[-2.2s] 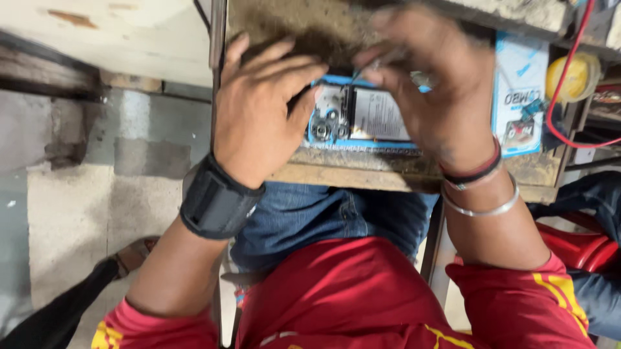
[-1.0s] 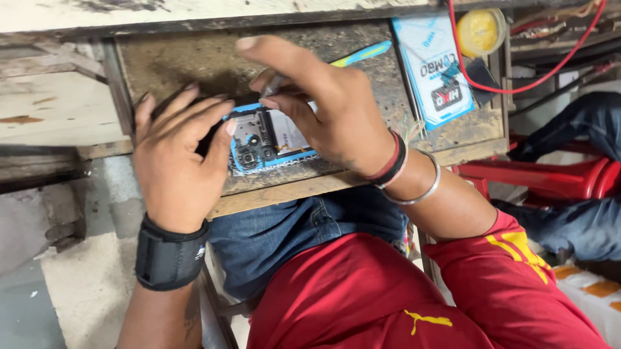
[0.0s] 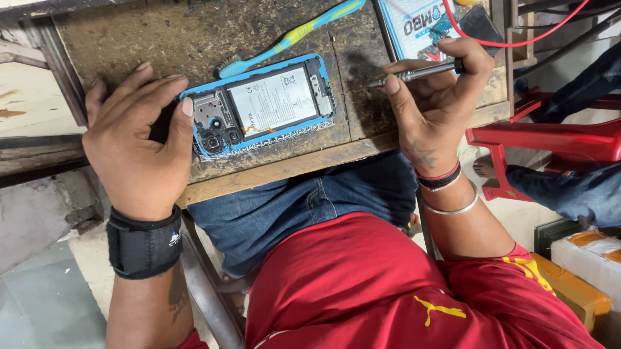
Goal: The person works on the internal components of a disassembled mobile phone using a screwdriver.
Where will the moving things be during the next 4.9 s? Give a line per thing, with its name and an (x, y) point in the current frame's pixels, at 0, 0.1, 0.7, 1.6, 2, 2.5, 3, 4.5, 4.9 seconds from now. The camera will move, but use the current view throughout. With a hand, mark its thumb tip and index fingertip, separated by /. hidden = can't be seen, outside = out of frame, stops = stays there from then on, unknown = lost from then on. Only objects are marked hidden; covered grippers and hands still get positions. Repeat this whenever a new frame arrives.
silver precision screwdriver: (419, 73) (418, 73) (424, 70) (249, 86) (239, 92) (229, 106) (203, 56) (118, 95) (119, 92)
left hand: (183, 105)/(181, 87) (182, 105)/(180, 87) (191, 109)/(181, 88) (203, 130)/(194, 119) (197, 122)/(185, 122) (199, 128)/(185, 119) (128, 99)/(126, 84) (137, 109)/(131, 100) (136, 111)/(125, 92)
right hand: (391, 81)/(446, 52) (391, 81)/(444, 53) (393, 75)/(453, 48) (225, 101)/(263, 52) (216, 109)/(247, 54) (210, 116)/(235, 69) (194, 72)/(223, 17) (125, 94)/(118, 73) (124, 98)/(124, 78)

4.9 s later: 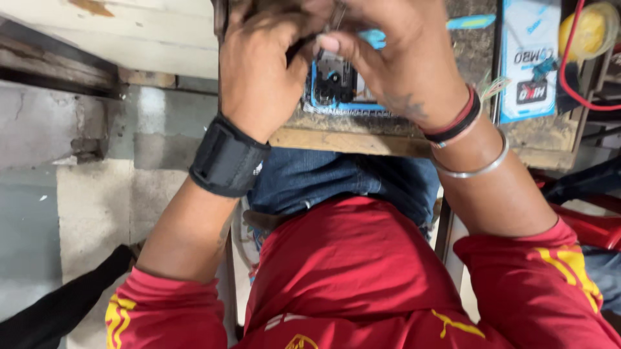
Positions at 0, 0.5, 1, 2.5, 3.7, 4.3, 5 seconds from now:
silver precision screwdriver: (337, 19) (334, 30) hidden (554, 97) (416, 51) (409, 68) (413, 73)
left hand: (317, 44)/(323, 24) (316, 46)/(322, 23) (312, 45)/(315, 39) (327, 39)/(331, 27) (348, 81)/(334, 69) (343, 80)/(332, 70) (342, 81)/(331, 71)
right hand: (332, 27)/(355, 9) (328, 39)/(345, 26) (326, 41)/outside (530, 90)/(613, 80) (392, 58)/(465, 3) (386, 76)/(454, 27) (389, 79)/(458, 34)

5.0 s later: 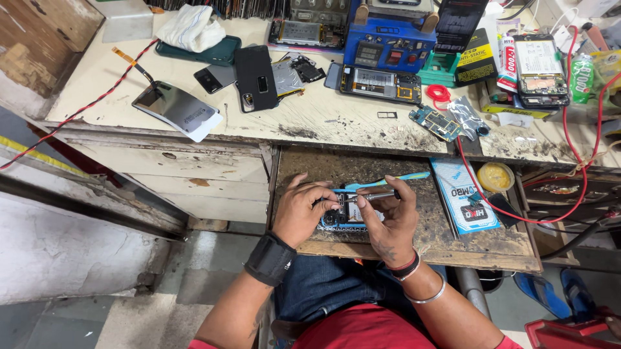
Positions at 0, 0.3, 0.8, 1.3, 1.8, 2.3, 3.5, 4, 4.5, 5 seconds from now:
silver precision screwdriver: (373, 197) (375, 197) (373, 198) (379, 199) (356, 201) (347, 197) hidden hidden (467, 196) (476, 206)
left hand: (338, 205)/(332, 200) (338, 204)/(333, 200) (338, 203)/(333, 199) (327, 192)/(325, 179) (332, 192)/(327, 179) (330, 190)/(326, 177) (320, 193)/(326, 178) (321, 195)/(327, 179) (331, 187)/(327, 178) (336, 187)/(331, 177)
right hand: (362, 201)/(389, 178) (362, 202)/(389, 179) (360, 201)/(387, 179) (364, 205)/(395, 183) (343, 208)/(365, 180) (333, 204)/(351, 178) (319, 207)/(317, 185) (329, 212)/(319, 185) (450, 196)/(494, 185) (461, 203)/(501, 195)

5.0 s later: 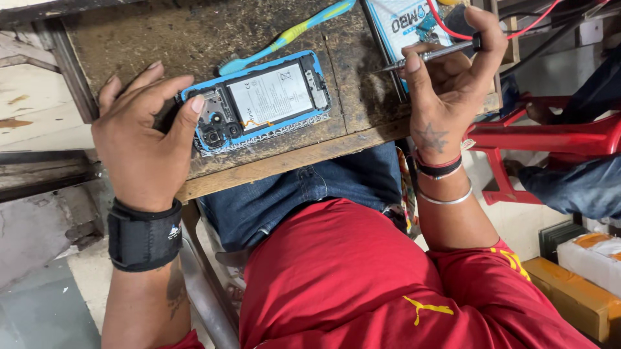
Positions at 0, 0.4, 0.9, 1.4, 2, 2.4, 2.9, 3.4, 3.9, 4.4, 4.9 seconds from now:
silver precision screwdriver: (434, 54) (429, 58) (430, 60) (310, 71) (277, 82) (268, 95) (290, 88) (400, 60) (376, 44) (361, 49) (345, 43)
left hand: (201, 101)/(185, 83) (202, 98)/(187, 82) (203, 102)/(188, 86) (233, 134)/(216, 105) (226, 127)/(215, 124) (225, 125)/(214, 121) (235, 140)/(208, 95) (212, 115)/(196, 90) stops
right hand: (410, 55)/(471, 24) (403, 61)/(459, 29) (401, 61)/(462, 26) (291, 76)/(342, 19) (256, 90)/(297, 38) (251, 100)/(282, 62) (275, 96)/(320, 50) (373, 77)/(446, 27) (355, 58)/(414, 9) (337, 60)/(380, 13) (332, 51)/(349, 5)

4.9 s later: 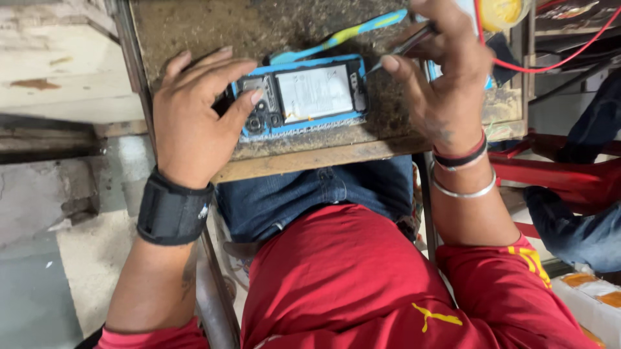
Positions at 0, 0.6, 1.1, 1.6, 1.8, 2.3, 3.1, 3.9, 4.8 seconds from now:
silver precision screwdriver: (407, 46) (410, 42) (397, 48) (398, 51) (400, 52) (479, 59) (472, 76) (476, 77) (372, 56)
left hand: (261, 92)/(252, 66) (260, 92)/(250, 66) (256, 91)/(247, 66) (258, 93)/(248, 68) (260, 91)/(250, 67) (254, 93)/(249, 69) (254, 92)/(249, 66) (257, 89)/(250, 72) (279, 122)/(267, 87)
right hand: (389, 52)/(421, 9) (392, 59)/(424, 9) (387, 56)/(415, 5) (387, 68)/(420, 13) (386, 63)/(421, 10) (446, 69)/(526, 35) (452, 74)/(520, 50) (450, 73)/(515, 54) (351, 62)/(416, 14)

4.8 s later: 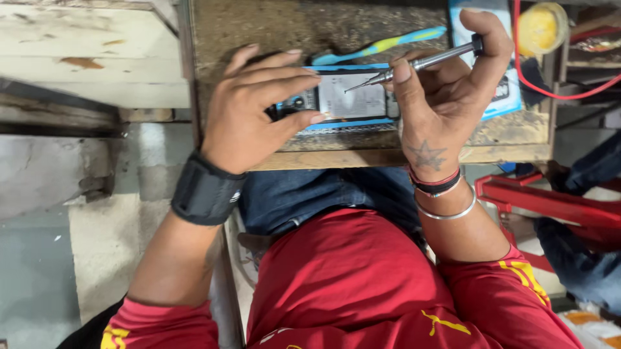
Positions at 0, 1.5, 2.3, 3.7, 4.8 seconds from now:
silver precision screwdriver: (419, 64) (362, 71) (359, 73) (351, 50) (326, 55)
left hand: (320, 117)/(315, 84) (305, 96)/(297, 91) (300, 87)/(294, 97) (267, 68)/(272, 51) (277, 79)/(274, 55)
right hand: (398, 68)/(466, 30) (340, 77)/(394, 45) (336, 81)/(384, 47) (330, 58)/(374, 15) (312, 72)/(313, 27)

